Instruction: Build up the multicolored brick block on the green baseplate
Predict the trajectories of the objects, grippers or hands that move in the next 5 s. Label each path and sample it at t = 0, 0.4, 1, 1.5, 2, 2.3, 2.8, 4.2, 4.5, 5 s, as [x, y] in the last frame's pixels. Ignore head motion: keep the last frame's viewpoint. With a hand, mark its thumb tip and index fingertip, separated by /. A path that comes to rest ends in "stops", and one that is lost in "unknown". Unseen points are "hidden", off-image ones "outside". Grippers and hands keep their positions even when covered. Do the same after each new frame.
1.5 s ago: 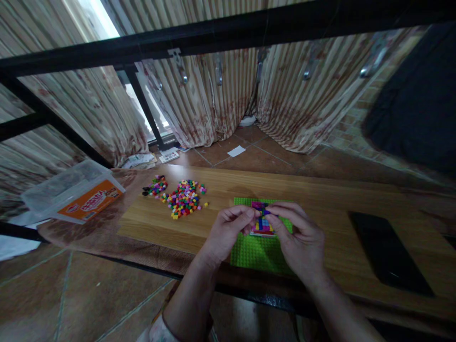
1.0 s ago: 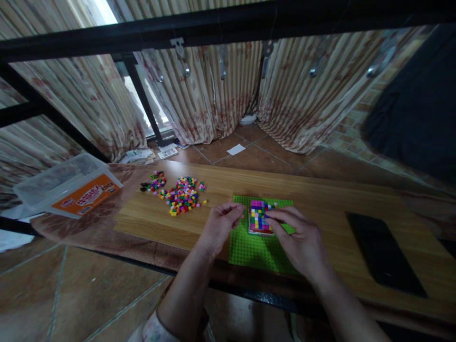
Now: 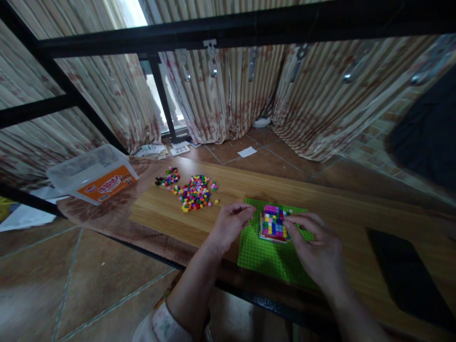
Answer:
small yellow brick: [216, 201] [216, 201] [216, 201] hidden hidden hidden hidden [272, 225] [276, 225] [285, 220]
left hand: [255, 210]/[256, 214] [257, 210]/[257, 214] [248, 207]/[249, 211] [212, 207]/[216, 205] [214, 203]/[217, 200] [214, 202]/[218, 204] [219, 203]/[221, 207] [278, 228]/[279, 212] [279, 226]/[280, 212] [259, 212]/[257, 210]
right hand: [286, 224]/[283, 222] [282, 223]/[279, 222] [281, 223]/[277, 223] [309, 216]/[306, 216] [299, 218]/[298, 212] [288, 219]/[296, 203] [279, 219]/[284, 202] [280, 230]/[271, 218] [283, 228]/[275, 223] [288, 222]/[284, 221]

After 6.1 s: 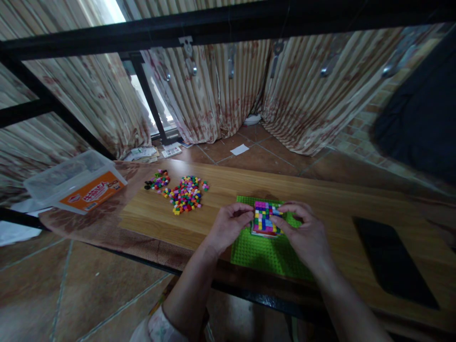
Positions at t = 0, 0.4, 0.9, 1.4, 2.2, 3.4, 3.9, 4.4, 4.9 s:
small purple brick: hidden hidden hidden hidden [267, 224] [275, 213] [276, 215] hidden hidden
left hand: [258, 214]/[257, 213] [259, 215]/[257, 213] [213, 204]/[216, 204] [199, 205]/[204, 206] [268, 221]/[267, 207] [257, 211]/[254, 210] [258, 214]/[254, 212] [246, 211]/[245, 209] [193, 201]/[197, 198]
right hand: [272, 215]/[277, 213] [270, 215]/[278, 210] [279, 212]/[285, 210] [289, 209]/[291, 208] [269, 225]/[260, 217] [274, 213]/[276, 214] [273, 213]/[280, 211] [287, 208]/[291, 212] [291, 210]/[293, 212]

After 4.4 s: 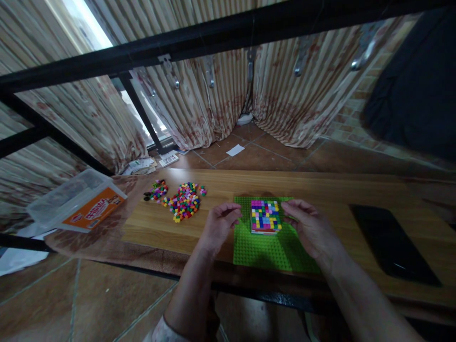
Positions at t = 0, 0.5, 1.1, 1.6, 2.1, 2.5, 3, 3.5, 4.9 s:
small blue brick: hidden hidden hidden [249, 210] [262, 218] [280, 210] [276, 211] [275, 211] hidden
left hand: [243, 212]/[242, 210] [192, 207]/[195, 204] [196, 204]/[196, 201] [249, 214]/[252, 206] [262, 222]/[264, 201] [246, 212]/[247, 201] [248, 214]/[253, 207] [248, 214]/[254, 207] [194, 211]/[195, 212]
right hand: [281, 204]/[286, 207] [285, 206]/[288, 207] [284, 206]/[286, 206] [281, 202]/[281, 202] [268, 221]/[261, 217] [284, 212]/[281, 209] [275, 211]/[276, 209] [274, 210]/[278, 210] [288, 207]/[291, 205]

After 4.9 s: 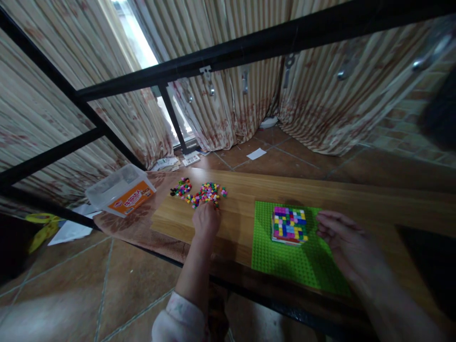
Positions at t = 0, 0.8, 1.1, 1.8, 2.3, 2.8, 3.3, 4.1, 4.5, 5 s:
small orange brick: hidden [287, 225] [289, 227] [310, 215] [298, 220] [295, 222] hidden hidden hidden hidden
left hand: [215, 210]/[216, 211] [291, 230]/[289, 228] [292, 230]/[294, 227] [282, 219]/[283, 215] [274, 216]/[276, 214] [274, 216]/[276, 215] [272, 217]/[276, 215] [249, 209]/[254, 207] [227, 192]/[228, 183] [226, 200]/[232, 200]
right hand: [318, 217]/[321, 216] [296, 235]/[287, 224] [295, 234]/[287, 228] [312, 222]/[302, 213] [303, 225]/[294, 222] [297, 223]/[294, 218] [302, 216]/[301, 208] [297, 216]/[298, 208] [313, 213]/[311, 209] [312, 212]/[309, 211]

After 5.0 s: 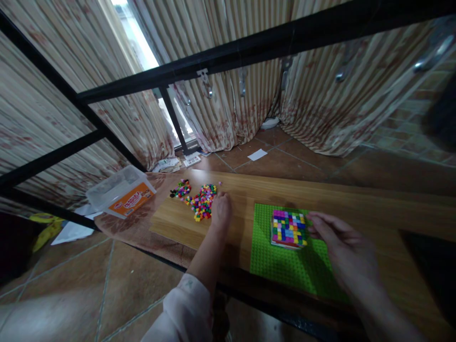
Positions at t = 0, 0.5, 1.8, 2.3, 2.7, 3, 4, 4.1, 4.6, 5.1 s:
small pink brick: hidden hidden [287, 231] [321, 219] [305, 226] [294, 227] hidden hidden hidden hidden
small dark green brick: hidden hidden hidden [271, 216] [268, 216] [267, 215] [266, 215] [267, 215] [270, 216] [286, 232]
left hand: [225, 202]/[231, 202] [230, 213]/[237, 214] [287, 230]/[280, 222] [271, 218]/[270, 213] [266, 216]/[266, 213] [266, 216]/[266, 213] [266, 215]/[265, 212] [266, 214]/[265, 213] [273, 217]/[271, 215] [289, 234]/[287, 224]
right hand: [312, 216]/[308, 215] [313, 222]/[309, 220] [289, 236]/[286, 230] [320, 222]/[315, 213] [309, 231]/[301, 228] [303, 232]/[295, 229] [299, 223]/[302, 218] [299, 222]/[302, 218] [312, 218]/[311, 215] [289, 238]/[282, 230]

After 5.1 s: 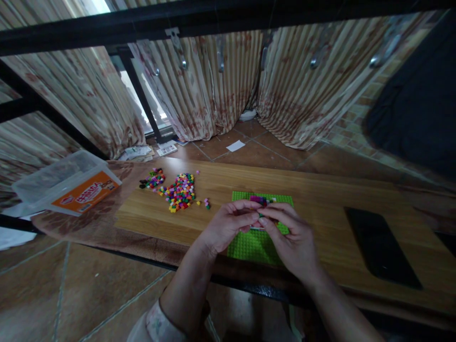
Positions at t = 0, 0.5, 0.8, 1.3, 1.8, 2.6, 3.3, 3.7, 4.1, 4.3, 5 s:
small dark green brick: [260, 216] [290, 202] [285, 208] [278, 208] [275, 210] [277, 209] [277, 210] hidden hidden hidden hidden
small orange brick: hidden hidden hidden hidden hidden hidden hidden [236, 210] [245, 214] [249, 214] [289, 206]
left hand: [264, 216]/[261, 208] [247, 200]/[246, 202] [242, 194]/[242, 200] [241, 202]/[240, 200] [260, 208]/[253, 203] [259, 207]/[252, 203] [255, 203]/[250, 202] [226, 183]/[244, 189] [235, 189]/[258, 190] [245, 195]/[264, 192] [222, 186]/[228, 191]
right hand: [263, 220]/[257, 214] [290, 204]/[291, 201] [282, 208]/[285, 206] [279, 210]/[278, 208] [274, 211]/[275, 211] [276, 210]/[277, 210] [277, 208]/[279, 208] [270, 217]/[266, 212] [251, 220]/[246, 212] [252, 221]/[248, 216] [288, 209]/[288, 208]

